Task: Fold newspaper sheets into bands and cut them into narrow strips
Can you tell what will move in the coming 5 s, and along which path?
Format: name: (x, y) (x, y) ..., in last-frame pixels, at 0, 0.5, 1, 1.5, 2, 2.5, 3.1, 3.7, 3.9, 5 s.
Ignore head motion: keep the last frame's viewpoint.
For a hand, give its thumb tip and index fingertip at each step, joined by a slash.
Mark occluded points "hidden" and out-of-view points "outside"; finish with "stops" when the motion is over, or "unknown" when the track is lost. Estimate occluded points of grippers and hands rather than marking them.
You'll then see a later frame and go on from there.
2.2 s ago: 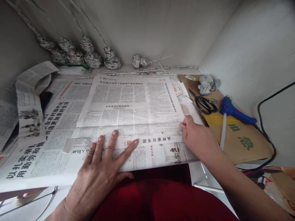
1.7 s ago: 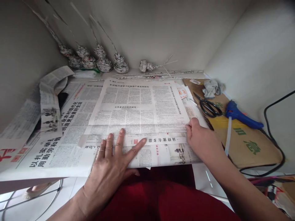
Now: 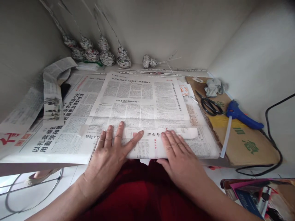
left hand: (125, 148)/(142, 132) (128, 150)/(142, 131) (134, 171)/(128, 131) (100, 165)/(94, 126) (105, 143)/(108, 128) (103, 139)/(113, 129) (123, 136)/(135, 129) (129, 128)/(136, 127) (126, 122)/(130, 125) (126, 126)/(121, 119)
right hand: (159, 156)/(163, 133) (173, 156)/(184, 130) (158, 158)/(161, 135) (153, 164)/(162, 133) (169, 144)/(166, 131) (167, 143)/(165, 129) (157, 140)/(157, 127) (160, 129)/(152, 129) (162, 125)/(162, 129) (167, 128)/(170, 127)

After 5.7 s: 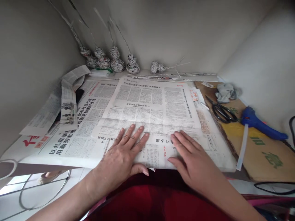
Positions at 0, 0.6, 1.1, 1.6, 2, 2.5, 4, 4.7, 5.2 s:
newspaper sheet with folded edge: (151, 108) (151, 108) (151, 109) (149, 108) (147, 107) (147, 107) (163, 109) (154, 109) (146, 108)
left hand: (148, 174)/(148, 136) (124, 167)/(118, 129) (124, 168)/(122, 132) (122, 175)/(123, 135) (109, 148)/(118, 137) (106, 147)/(116, 136) (142, 166)/(142, 134) (136, 168)/(138, 135) (133, 169)/(122, 130)
right hand: (169, 157)/(170, 137) (179, 161)/(195, 135) (180, 161)/(189, 137) (180, 159)/(185, 138) (183, 157)/(183, 137) (181, 161)/(184, 138) (194, 163)/(185, 157) (177, 150)/(172, 146) (126, 135)/(127, 131)

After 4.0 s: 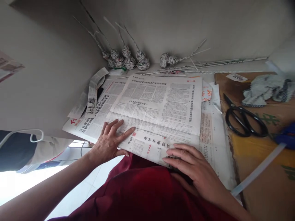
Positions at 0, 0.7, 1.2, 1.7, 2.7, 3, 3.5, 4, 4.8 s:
newspaper sheet with folded edge: (157, 109) (147, 108) (136, 107) (140, 109) (143, 110) (145, 109) (150, 109) (147, 109) (145, 107)
left hand: (129, 156)/(133, 129) (126, 156)/(129, 129) (121, 156)/(115, 124) (125, 157)/(124, 126) (125, 154)/(127, 130) (126, 158)/(127, 129) (130, 161)/(134, 131) (133, 156)/(134, 132) (143, 163)/(144, 135)
right hand: (171, 169)/(164, 160) (158, 151)/(154, 146) (119, 128)/(123, 125) (122, 134)/(127, 134) (152, 143)/(161, 148) (159, 145)/(169, 151) (173, 148)/(186, 156) (181, 148)/(197, 159) (184, 152)/(201, 162)

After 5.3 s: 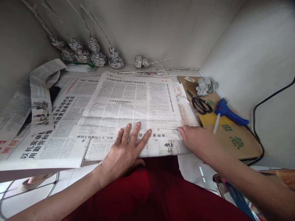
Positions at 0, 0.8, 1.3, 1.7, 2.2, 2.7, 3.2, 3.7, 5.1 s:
newspaper sheet with folded edge: (134, 104) (130, 105) (134, 105) (135, 106) (135, 109) (135, 105) (135, 104) (132, 100) (119, 107)
left hand: (141, 158)/(151, 132) (141, 150)/(149, 132) (134, 170)/(128, 130) (116, 169)/(108, 127) (137, 167)/(133, 133) (97, 152)/(95, 125) (68, 136)/(98, 123) (69, 116)/(75, 96) (147, 145)/(144, 138)
right hand: (181, 129)/(185, 135) (151, 144)/(153, 126) (153, 159)/(166, 127) (165, 152)/(174, 128) (140, 150)/(130, 136) (171, 155)/(175, 132) (186, 143)/(173, 132) (166, 140)/(161, 135) (201, 99)/(201, 101)

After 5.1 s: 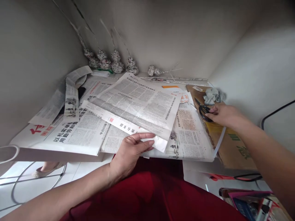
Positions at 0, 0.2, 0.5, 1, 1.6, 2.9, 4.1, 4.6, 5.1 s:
newspaper sheet with folded edge: (135, 107) (133, 108) (133, 110) (133, 112) (132, 112) (132, 113) (135, 116) stops
black scissors: (205, 110) (202, 111) (192, 145) (186, 173) (180, 166) (174, 160) (172, 159) (173, 160) (169, 158)
left hand: (156, 141)/(153, 136) (152, 142)/(150, 135) (150, 144)/(146, 141) (151, 149)/(147, 140) (150, 152)/(148, 140) (150, 154)/(148, 136) (142, 147)/(141, 133) (143, 147)/(142, 133) (144, 149)/(143, 134)
right hand: (208, 107)/(208, 109) (203, 108)/(206, 109) (186, 155)/(184, 149) (178, 177)/(184, 186) (168, 169)/(175, 175) (162, 170)/(175, 171) (159, 164)/(172, 170) (159, 167)/(168, 175) (156, 159)/(164, 167)

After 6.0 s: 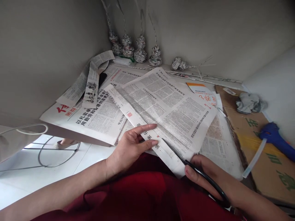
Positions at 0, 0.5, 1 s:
black scissors: (191, 166) (204, 176) (197, 169)
right hand: (179, 176)/(191, 178) (198, 179)/(197, 181) (194, 167)/(201, 188)

